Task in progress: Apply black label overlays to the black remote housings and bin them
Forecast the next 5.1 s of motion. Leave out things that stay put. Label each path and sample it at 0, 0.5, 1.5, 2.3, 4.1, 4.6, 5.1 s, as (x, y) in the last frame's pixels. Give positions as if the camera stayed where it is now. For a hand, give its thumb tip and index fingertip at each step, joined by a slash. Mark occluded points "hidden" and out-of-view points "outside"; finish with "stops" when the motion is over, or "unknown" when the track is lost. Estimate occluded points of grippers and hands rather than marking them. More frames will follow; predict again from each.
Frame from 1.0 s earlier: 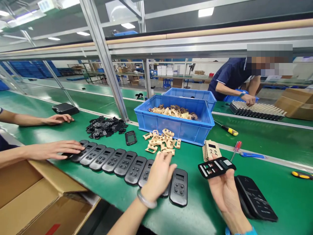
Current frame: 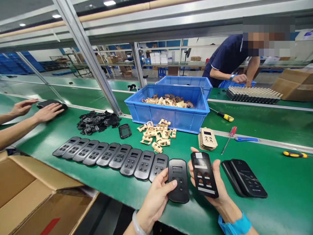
black label overlay: (204, 174) (180, 178) (180, 179) (180, 176) (260, 167) stops
black remote housing: (178, 180) (179, 180) (179, 180) (180, 177) (259, 170) stops
black label overlay: hidden hidden hidden hidden (206, 137) (190, 147) (179, 174)
left hand: (178, 179)/(178, 167) (175, 175)/(178, 167) (178, 179)/(178, 166) (189, 191)/(179, 164) unknown
right hand: (215, 158)/(193, 149) (185, 169)/(182, 159) (183, 171)/(181, 159) (184, 169)/(184, 160) (212, 149)/(208, 136) (204, 144)/(195, 136) (176, 190)/(172, 162)

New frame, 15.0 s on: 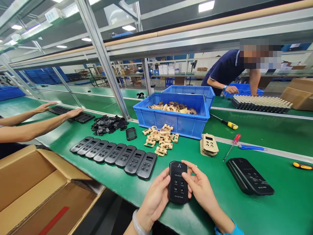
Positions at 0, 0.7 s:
left hand: (173, 175)/(176, 165) (182, 191)/(175, 164)

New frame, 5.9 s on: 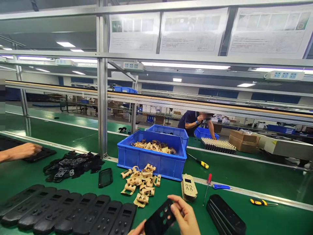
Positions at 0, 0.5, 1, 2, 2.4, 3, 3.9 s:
black label overlay: (160, 219) (182, 207) (204, 194) (180, 227) (180, 222) outside outside
black remote housing: (123, 220) (123, 220) (123, 220) outside outside outside outside

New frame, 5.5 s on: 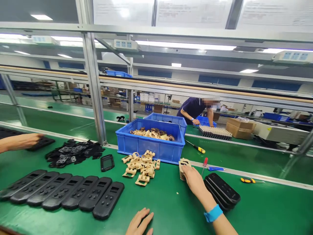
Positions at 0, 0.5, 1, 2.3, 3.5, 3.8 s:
black label overlay: (184, 166) (175, 189) (157, 230) (171, 226) (174, 211) (174, 217)
tan backing paper: (184, 166) hidden hidden (170, 227) (173, 218) (166, 224)

